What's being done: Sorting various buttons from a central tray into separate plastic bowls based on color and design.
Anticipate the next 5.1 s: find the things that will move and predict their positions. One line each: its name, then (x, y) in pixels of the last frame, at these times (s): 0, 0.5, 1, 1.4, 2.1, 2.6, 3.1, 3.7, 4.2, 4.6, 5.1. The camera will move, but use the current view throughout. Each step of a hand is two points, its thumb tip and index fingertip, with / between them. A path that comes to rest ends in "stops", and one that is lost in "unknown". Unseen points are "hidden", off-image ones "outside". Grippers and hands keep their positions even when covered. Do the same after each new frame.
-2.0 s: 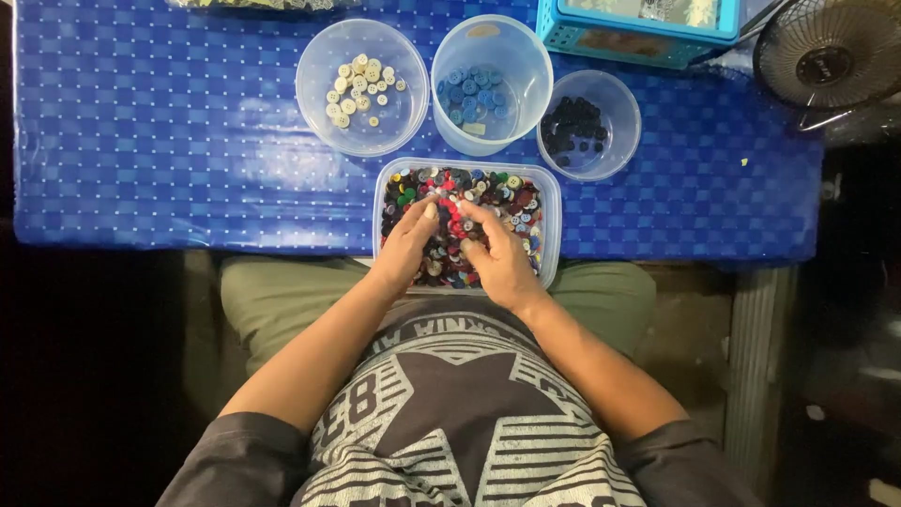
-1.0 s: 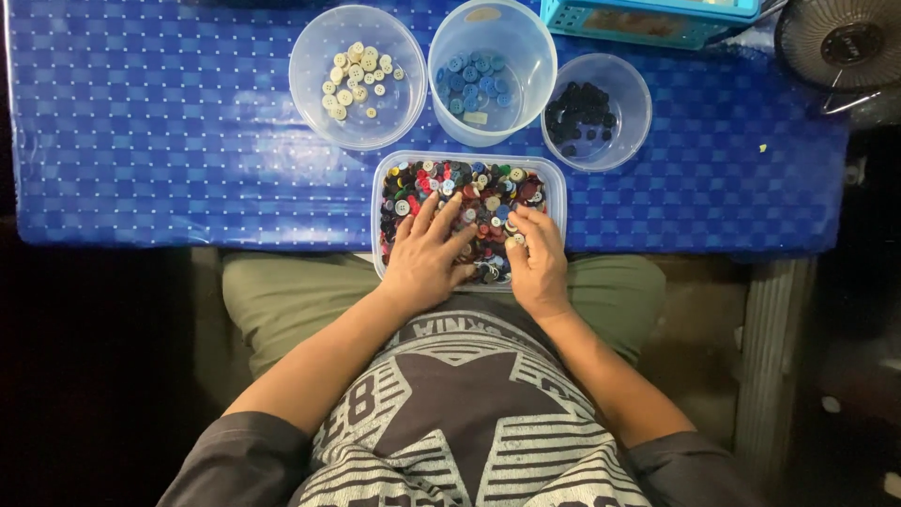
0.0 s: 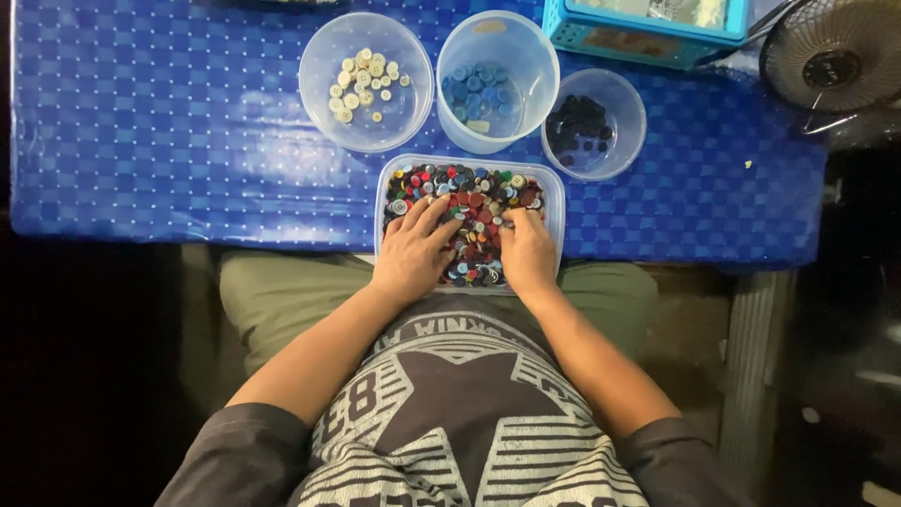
blue button: hidden (508, 228) (490, 250) (493, 239) hidden hidden hidden hidden hidden hidden hidden
dark red button: hidden hidden hidden hidden hidden hidden hidden hidden hidden (500, 233) (497, 193)
left hand: (449, 256)/(457, 225) (451, 256)/(458, 226) (450, 255)/(457, 228) (446, 243)/(451, 213) (249, 277)/(231, 280) (215, 261)/(208, 276) (252, 245)/(243, 247) (439, 250)/(437, 233) (455, 245)/(454, 245) (432, 243)/(424, 242) (433, 264)/(426, 261)
right hand: (502, 231)/(505, 219) (512, 235)/(519, 226) (489, 253)/(496, 246) (492, 240)/(500, 234) (517, 225)/(509, 224) (525, 179)/(525, 172) (531, 173)/(531, 162) (472, 248)/(480, 248) (492, 238)/(497, 245) (509, 234)/(512, 235) (505, 193)/(499, 186)

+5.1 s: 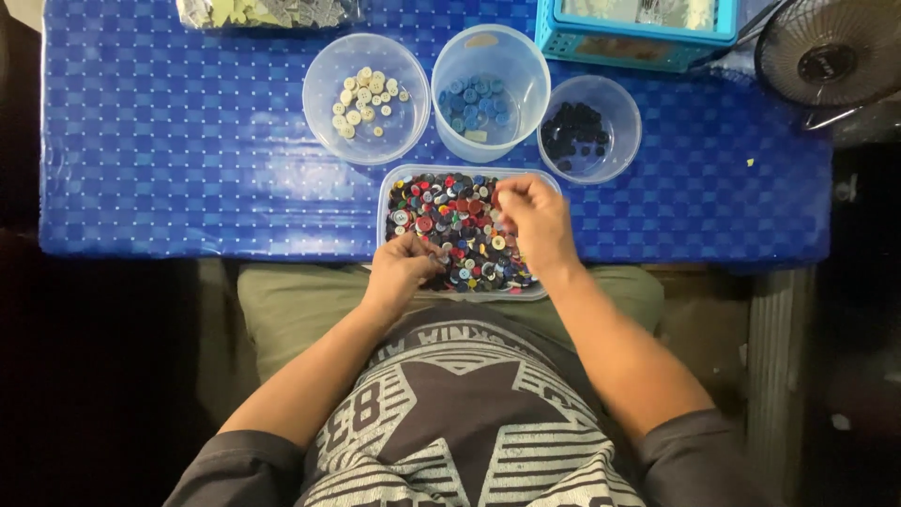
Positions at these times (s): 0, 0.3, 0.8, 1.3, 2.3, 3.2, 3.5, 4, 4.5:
dark red button: (497, 197) (515, 93) (500, 84) stops
red button: hidden hidden hidden hidden hidden hidden hidden (476, 211) (501, 94)
left hand: (436, 267)/(429, 265) (441, 269)/(434, 270) (457, 262)/(458, 265) (429, 243)/(437, 240) (428, 245)/(426, 235) (427, 226)/(419, 227) (419, 231)/(422, 231) (434, 237)/(438, 225) (435, 249)/(436, 238)
right hand: (504, 196)/(498, 189) (534, 128)/(546, 105) (465, 266)/(467, 256) (537, 134)/(549, 123) (509, 257)/(509, 247) (514, 190)/(509, 192) (531, 140)/(537, 119) (477, 215)/(472, 210) (502, 218)/(497, 210)

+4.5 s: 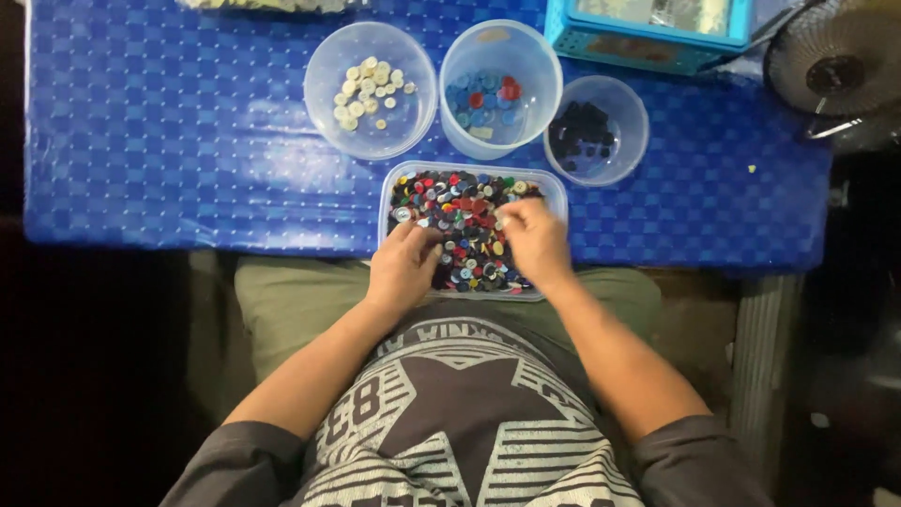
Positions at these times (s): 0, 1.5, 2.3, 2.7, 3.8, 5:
red button: hidden hidden (517, 157) (482, 75) stops
red button: hidden hidden hidden hidden (512, 226) (496, 108)
left hand: (437, 249)/(438, 238) (467, 220)/(458, 217) (457, 252)/(455, 250) (462, 239)/(462, 240) (468, 208)/(463, 212) (445, 228)/(444, 222)
right hand: (505, 219)/(501, 211) (512, 244)/(509, 230) (522, 161)/(519, 152) (488, 227)/(484, 213) (515, 231)/(519, 221) (482, 213)/(476, 198)

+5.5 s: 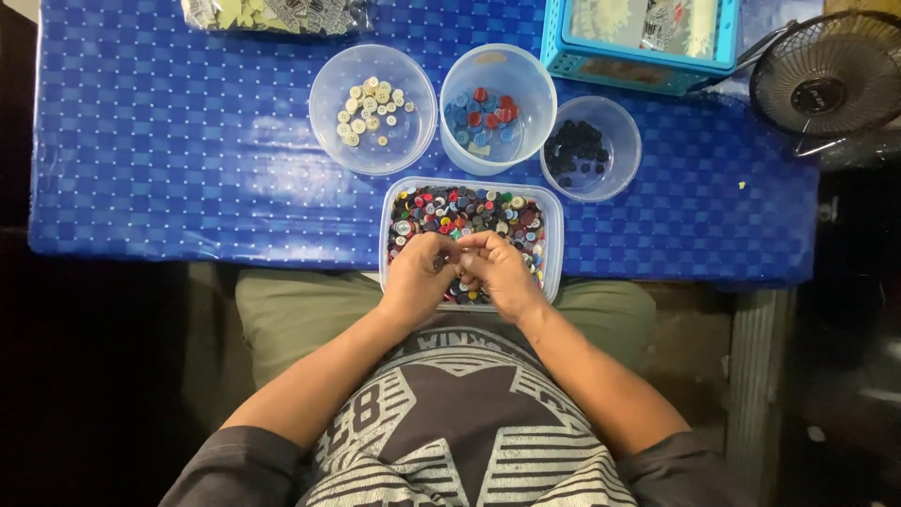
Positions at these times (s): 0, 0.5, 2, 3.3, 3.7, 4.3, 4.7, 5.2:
red button: (458, 253) (500, 174) (485, 130) stops
left hand: (455, 268)/(454, 258) (442, 258)/(438, 242) (426, 262)/(427, 244) (453, 263)/(454, 261) (447, 263)/(445, 254) (452, 234)/(450, 230) (473, 236)/(464, 232) (466, 229)/(464, 229)
right hand: (461, 260)/(459, 245) (504, 181)/(505, 168) (496, 275)/(495, 249) (491, 258)/(492, 254) (491, 259)/(493, 250) (475, 263)/(473, 250) (484, 259)/(484, 260) (490, 257)/(489, 263)

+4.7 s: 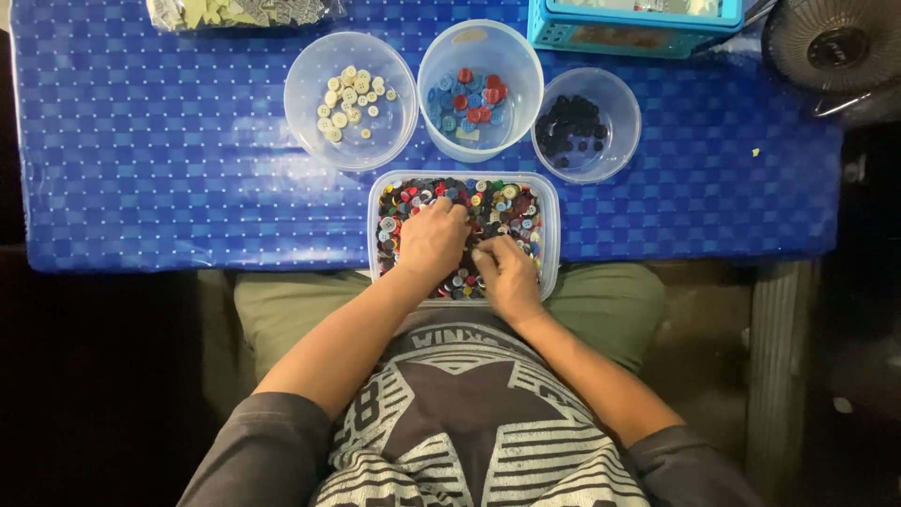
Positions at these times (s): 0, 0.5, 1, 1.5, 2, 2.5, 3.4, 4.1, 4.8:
large cream button: (459, 220) (456, 222) (388, 180) hidden hidden hidden hidden hidden hidden
cream button: hidden (477, 253) (484, 253) (478, 256) (380, 148) hidden hidden hidden hidden
left hand: (467, 227)/(457, 224) (456, 223)/(455, 221) (385, 166)/(383, 163) (472, 263)/(470, 255) (379, 153)/(385, 159) (251, 280)/(216, 276) (271, 323)/(224, 296) (244, 327)/(259, 337) (268, 348)/(277, 348)
right hand: (477, 252)/(479, 252) (483, 250)/(483, 256) (488, 252)/(484, 255) (483, 259)/(487, 247) (495, 251)/(497, 232) (485, 250)/(489, 231) (493, 248)/(498, 230) (503, 244)/(500, 230) (510, 233)/(504, 222)

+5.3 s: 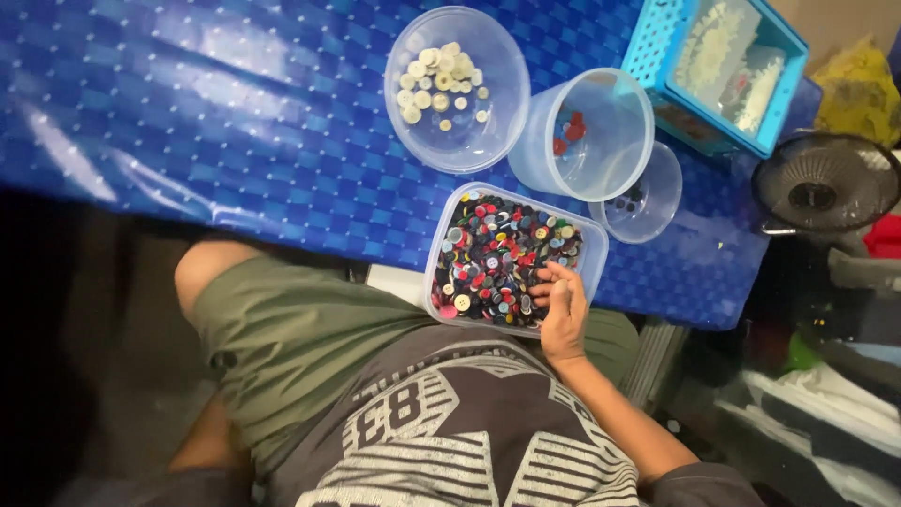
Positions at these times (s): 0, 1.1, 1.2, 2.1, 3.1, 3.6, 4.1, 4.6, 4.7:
small blue button: hidden hidden hidden hidden hidden (611, 238) (590, 264) (567, 272) hidden
left hand: (204, 317)/(204, 309) (303, 283)/(312, 282) (322, 290)/(310, 291) (372, 302)/(335, 287) (344, 319)/(337, 297) (341, 296)/(323, 301) (206, 250)/(184, 250) (474, 289)/(494, 280) (488, 288)/(503, 282)
right hand: (566, 280)/(551, 266) (579, 288)/(555, 269) (579, 288)/(554, 269) (497, 236)/(500, 236) (561, 254)/(560, 254) (610, 242)/(612, 231) (594, 269)/(589, 261) (573, 275)/(570, 264) (605, 252)/(605, 234)

